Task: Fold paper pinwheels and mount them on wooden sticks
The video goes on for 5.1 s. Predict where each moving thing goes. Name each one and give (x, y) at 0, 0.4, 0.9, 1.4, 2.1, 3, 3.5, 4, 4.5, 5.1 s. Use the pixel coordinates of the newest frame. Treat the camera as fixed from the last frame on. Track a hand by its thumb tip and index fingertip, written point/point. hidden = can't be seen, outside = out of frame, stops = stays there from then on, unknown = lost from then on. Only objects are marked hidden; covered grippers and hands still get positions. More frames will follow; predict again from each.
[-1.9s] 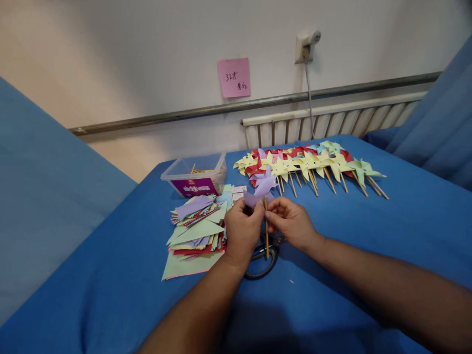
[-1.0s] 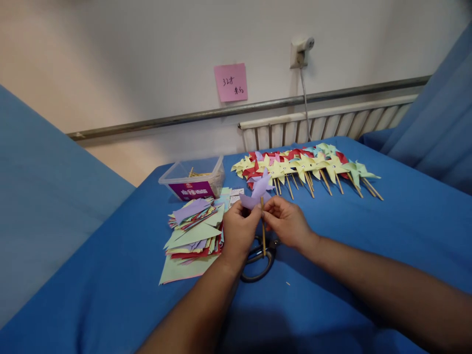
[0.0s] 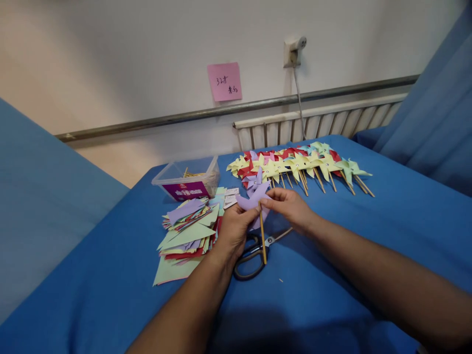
purple paper pinwheel on a wooden stick: (257, 202) (259, 204) (260, 205) (259, 205) (258, 207) (245, 197) (243, 197) (243, 197) (243, 196) (255, 186)
left hand: (264, 206)/(261, 203) (265, 210)/(262, 207) (266, 211)/(264, 206) (265, 212)/(263, 206) (262, 212)/(262, 206) (248, 199)/(246, 198) (245, 198)/(242, 202) (246, 200)/(243, 202) (244, 200)/(241, 202) (237, 196)/(233, 190)
right hand: (261, 201)/(263, 201) (260, 204)/(263, 208) (259, 205)/(265, 209) (258, 205)/(263, 209) (260, 209)/(256, 206) (254, 208)/(256, 213) (249, 216)/(258, 218) (250, 218)/(259, 218) (251, 215)/(260, 217) (257, 203)/(258, 209)

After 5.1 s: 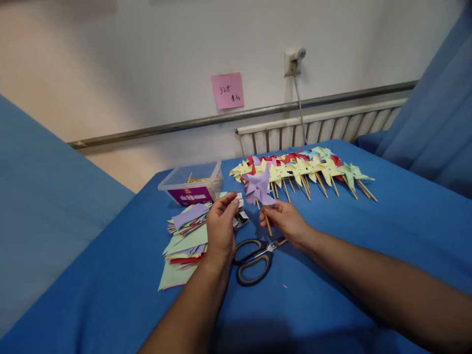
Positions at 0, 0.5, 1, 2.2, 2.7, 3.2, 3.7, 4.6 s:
purple paper pinwheel on a wooden stick: (259, 191) (250, 202) (250, 206) (260, 213) (263, 216) (266, 220) (267, 219) (264, 217)
left hand: (242, 201)/(237, 195) (249, 203)/(247, 202) (250, 205)/(250, 206) (261, 211)/(259, 206) (265, 215)/(264, 208) stops
right hand: (261, 207)/(262, 213) (254, 222)/(253, 228) (261, 212)/(260, 211) (266, 210)/(263, 205) (265, 213)/(262, 208) (269, 203)/(270, 208) (272, 196)/(274, 203) (272, 197)/(269, 204)

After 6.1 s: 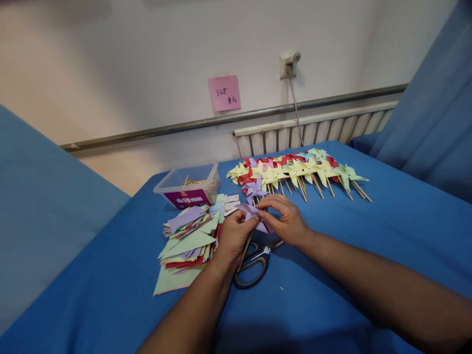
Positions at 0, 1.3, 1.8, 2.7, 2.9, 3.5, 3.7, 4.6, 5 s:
purple paper pinwheel on a wooden stick: (254, 217) (250, 215) (249, 214) (244, 211) (245, 211) (252, 215) (255, 217) (261, 215) (261, 214)
left hand: (263, 217)/(257, 217) (253, 212)/(249, 208) (250, 212)/(248, 209) (246, 210)/(244, 209) (247, 210)/(244, 209) (257, 214)/(254, 209) (262, 217)/(259, 211) (263, 216)/(261, 211) (262, 213)/(261, 209)
right hand: (261, 213)/(255, 209) (253, 221)/(256, 210) (257, 216)/(259, 209) (261, 207)/(265, 210) (262, 205)/(266, 209) (259, 209)/(263, 211) (257, 216)/(259, 213) (264, 210)/(258, 208) (264, 211)/(258, 209)

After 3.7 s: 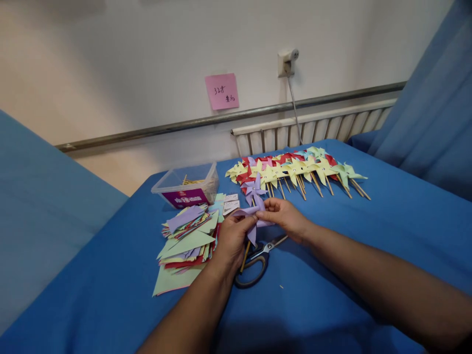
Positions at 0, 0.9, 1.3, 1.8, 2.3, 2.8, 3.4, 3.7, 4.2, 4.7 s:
purple paper pinwheel on a wooden stick: (254, 216) (260, 213) (260, 213) (264, 198) (265, 199) (261, 202) (259, 209) (258, 205) (244, 204) (242, 206)
left hand: (261, 216)/(258, 210) (262, 215)/(260, 210) (261, 212)/(260, 208) (267, 216)/(258, 212) (260, 219)/(256, 219) (257, 218)/(253, 216) (263, 212)/(259, 212) (263, 207)/(259, 206) (246, 203)/(240, 208) (244, 204)/(240, 202)
right hand: (256, 215)/(258, 211) (263, 208)/(257, 207) (264, 210)/(257, 208) (267, 197)/(265, 198) (264, 201)/(263, 200) (260, 204)/(259, 201) (258, 209)/(256, 204) (261, 203)/(257, 202) (247, 237)/(250, 232) (247, 237)/(255, 236)

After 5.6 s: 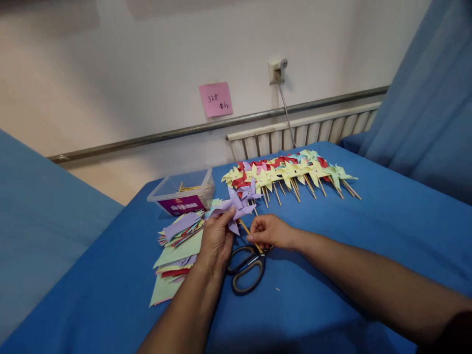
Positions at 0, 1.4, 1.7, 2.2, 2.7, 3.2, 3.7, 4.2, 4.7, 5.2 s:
purple paper pinwheel on a wooden stick: (235, 210) (280, 177) (279, 178) (278, 180) stops
purple paper square: (181, 224) (181, 224) (181, 224) (181, 224) (181, 224) (181, 224) (181, 224) (188, 219) (180, 220) (191, 220)
left hand: (238, 208)/(234, 204) (249, 215)/(249, 211) (252, 218)/(252, 215) (255, 220)/(255, 217) (261, 225)/(260, 221) (275, 237)/(271, 234) (268, 233)/(269, 234) (196, 228)/(187, 225) (181, 225)/(182, 229) (188, 223)/(189, 230)
right hand: (244, 239)/(253, 237) (284, 197)/(288, 203) (285, 198)/(288, 203) (285, 198)/(289, 203) (284, 199)/(290, 205) (286, 196)/(294, 205) (276, 212)/(283, 221) (255, 209)/(258, 221) (251, 220)/(256, 229) (248, 228)/(254, 237)

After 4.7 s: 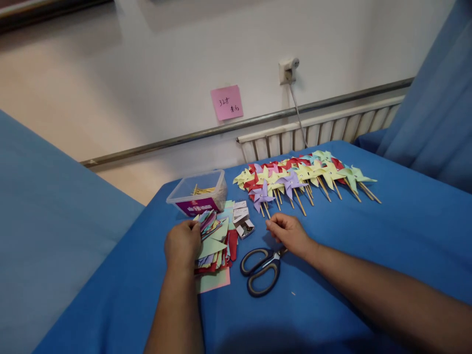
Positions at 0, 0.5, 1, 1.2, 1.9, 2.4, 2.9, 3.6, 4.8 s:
purple paper square: (198, 219) (208, 220) (208, 220) (206, 218) (206, 219) (205, 220) (198, 220) (262, 226) (263, 214)
left hand: (199, 224)/(200, 227) (205, 223)/(206, 229) (206, 224)/(207, 230) (202, 226)/(203, 227) (206, 226)/(204, 224) (212, 225)/(203, 224) (197, 224)/(199, 223) (249, 229)/(255, 232) (260, 213)/(258, 210)
right hand: (266, 221)/(271, 230) (263, 229)/(269, 238) (261, 234)/(268, 241) (261, 234)/(268, 241) (261, 236)/(267, 242) (261, 239)/(266, 245) (259, 240)/(266, 245) (274, 212)/(264, 219) (275, 209)/(281, 217)

